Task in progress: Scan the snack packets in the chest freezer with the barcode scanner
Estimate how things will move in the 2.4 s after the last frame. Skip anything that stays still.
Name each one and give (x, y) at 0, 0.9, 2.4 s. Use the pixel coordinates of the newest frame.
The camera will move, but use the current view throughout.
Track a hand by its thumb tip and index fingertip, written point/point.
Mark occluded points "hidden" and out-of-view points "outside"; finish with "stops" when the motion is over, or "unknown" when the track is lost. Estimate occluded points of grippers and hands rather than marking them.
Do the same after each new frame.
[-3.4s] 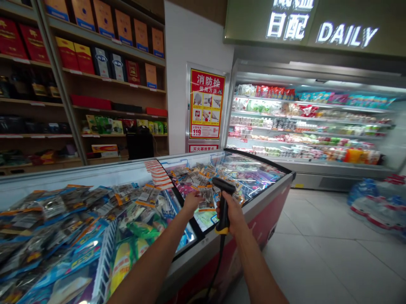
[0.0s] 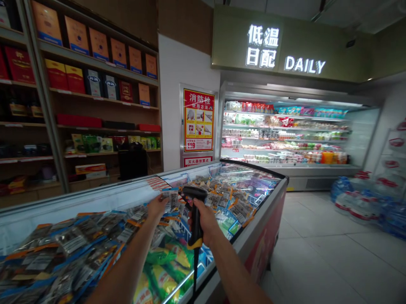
black and yellow barcode scanner: (195, 215) (214, 198) (216, 212)
right hand: (194, 198)/(192, 207) (219, 190)/(212, 196) (219, 201)/(215, 207)

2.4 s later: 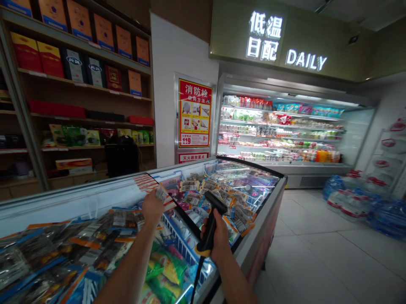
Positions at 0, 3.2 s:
left hand: (156, 197)/(157, 189) (182, 193)/(180, 191)

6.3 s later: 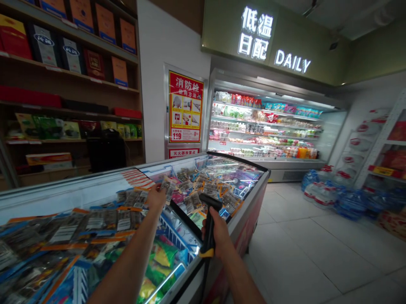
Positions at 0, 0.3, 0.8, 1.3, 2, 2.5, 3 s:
black and yellow barcode scanner: (209, 222) (216, 218) (215, 220) (207, 220) (214, 213) (223, 212) (217, 214)
clear snack packet with orange trim: hidden hidden (194, 197) (187, 195) (157, 194) (154, 208) (154, 208)
right hand: (211, 206)/(206, 215) (219, 204)/(215, 214) (217, 203)/(211, 211) (209, 200)/(202, 209) (216, 197)/(211, 206) (223, 198)/(219, 205) (218, 198)/(213, 206)

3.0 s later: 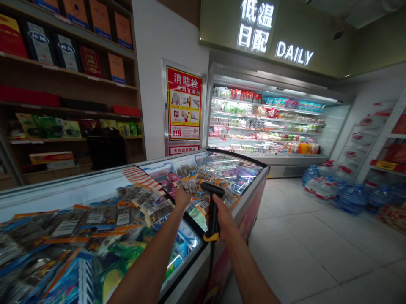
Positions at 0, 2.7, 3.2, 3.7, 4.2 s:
black and yellow barcode scanner: (213, 209) (209, 199) (210, 212) (210, 214) (210, 201)
clear snack packet with orange trim: hidden (185, 177) (182, 179) (180, 180) (150, 199)
right hand: (214, 194)/(209, 202) (210, 185)/(206, 194) (209, 193)/(204, 202) (209, 195)/(205, 204) (207, 188)/(207, 197)

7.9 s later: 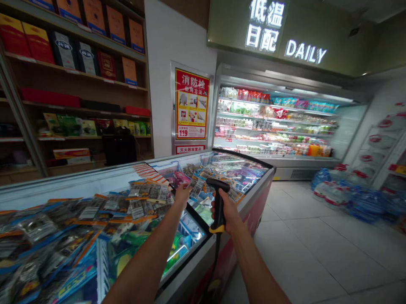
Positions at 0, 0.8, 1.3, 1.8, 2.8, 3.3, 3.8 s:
black and yellow barcode scanner: (218, 203) (211, 211) (209, 214) (209, 200) (224, 198) (214, 205) (217, 204)
clear snack packet with orange trim: (194, 185) (188, 179) (186, 178) (172, 178) hidden hidden hidden
clear snack packet with orange trim: hidden hidden hidden hidden (207, 184) (189, 177) (185, 179)
left hand: (192, 187)/(191, 186) (186, 179)/(183, 179) (182, 180)/(181, 179) (172, 179)/(172, 175) (200, 182)/(199, 181) (186, 180)/(185, 179) (181, 181)/(179, 178)
right hand: (220, 188)/(214, 195) (211, 194)/(207, 202) (209, 196)/(203, 204) (208, 187)/(206, 195) (222, 185)/(220, 192) (214, 189)/(210, 197) (216, 189)/(213, 197)

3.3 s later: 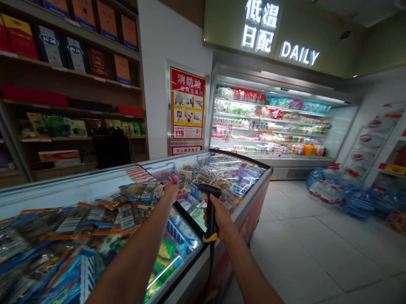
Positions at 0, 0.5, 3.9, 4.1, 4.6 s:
black and yellow barcode scanner: (211, 211) (214, 210) (238, 208) (230, 211) (221, 212)
clear snack packet with orange trim: hidden hidden (209, 193) (203, 179) (190, 180)
left hand: (182, 183)/(180, 182) (177, 184)/(174, 181) (207, 189)/(206, 189) (198, 186)/(198, 185) (188, 186)/(186, 186)
right hand: (211, 193)/(207, 202) (213, 193)/(209, 202) (239, 192)/(234, 202) (231, 194)/(226, 203) (222, 194)/(216, 204)

